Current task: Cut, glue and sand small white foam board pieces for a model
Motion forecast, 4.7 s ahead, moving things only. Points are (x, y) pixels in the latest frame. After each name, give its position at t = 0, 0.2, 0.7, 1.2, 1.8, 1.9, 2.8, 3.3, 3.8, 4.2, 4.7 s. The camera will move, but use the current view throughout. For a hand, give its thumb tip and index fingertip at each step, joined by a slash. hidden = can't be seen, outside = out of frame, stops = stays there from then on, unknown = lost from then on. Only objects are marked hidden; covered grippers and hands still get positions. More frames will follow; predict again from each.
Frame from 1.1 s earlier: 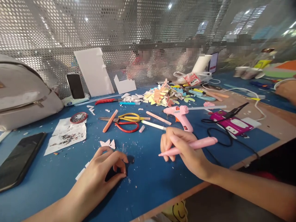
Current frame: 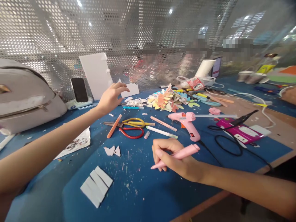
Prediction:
pink marker pen: (176, 157) (162, 163) (153, 171) (163, 155) (141, 149) (141, 145) (143, 154) stops
blue craft knife: (133, 108) (133, 108) (133, 108) (133, 108) (133, 108) (133, 108) (133, 108) (135, 108) (133, 97) (138, 95) (149, 105)
narrow white foam board strip: (104, 176) (104, 176) (104, 176) (119, 182) (125, 170) (126, 168) (128, 166) stops
left hand: (127, 97)/(128, 92) (114, 109)/(118, 106) (111, 183)/(114, 164) (123, 178)/(125, 178) (123, 171)/(130, 175) (125, 172)/(132, 175) (130, 108)/(130, 103) (131, 110)/(131, 106) (128, 105)/(128, 102) (135, 105)/(133, 102) (146, 111)/(146, 108)
right hand: (152, 150)/(162, 164) (139, 162)/(151, 170) (130, 170)/(142, 177) (139, 153)/(147, 160) (127, 152)/(124, 146) (128, 147)/(125, 143) (128, 153)/(123, 155) (129, 154)/(124, 155) stops

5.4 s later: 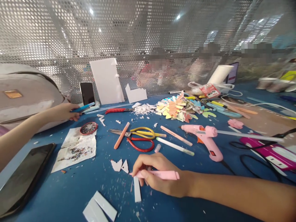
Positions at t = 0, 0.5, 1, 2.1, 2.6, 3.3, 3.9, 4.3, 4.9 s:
blue craft knife: (83, 108) (81, 116) hidden hidden (76, 123) stops
orange marker pen: (122, 136) (122, 136) (122, 136) (96, 118) hidden hidden (83, 121) stops
left hand: (84, 115)/(82, 116) (77, 122)/(74, 119) (93, 120)/(90, 117) (93, 125)/(86, 125) unknown

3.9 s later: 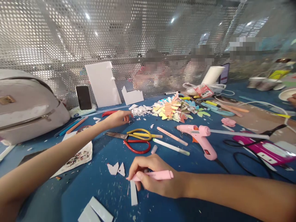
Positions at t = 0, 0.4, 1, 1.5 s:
small white foam offcuts: (97, 120) (97, 120) (97, 124) (104, 120)
left hand: (132, 122)/(132, 119) (139, 115)/(139, 111) (100, 124)/(101, 121) (105, 120)/(105, 117)

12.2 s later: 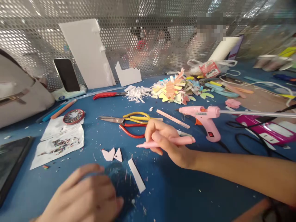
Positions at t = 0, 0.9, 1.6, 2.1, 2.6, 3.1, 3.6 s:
pink marker pen: (166, 142) (216, 154) (217, 162) (221, 169) (199, 202) (164, 172) (116, 105)
translucent pink marker cap: hidden (160, 154) (166, 156) (173, 193) hidden hidden hidden
left hand: (110, 208)/(119, 203) (134, 128)/(132, 123) (161, 141)/(156, 134) (163, 149)/(157, 142) (159, 187)/(153, 177) (128, 149)/(122, 148) (114, 108)/(113, 102)
right hand: (149, 132)/(151, 141) (192, 134)/(219, 154) (204, 143)/(203, 157) (211, 147)/(199, 161) (184, 201)/(177, 218) (152, 191)/(142, 158) (162, 122)/(163, 114)

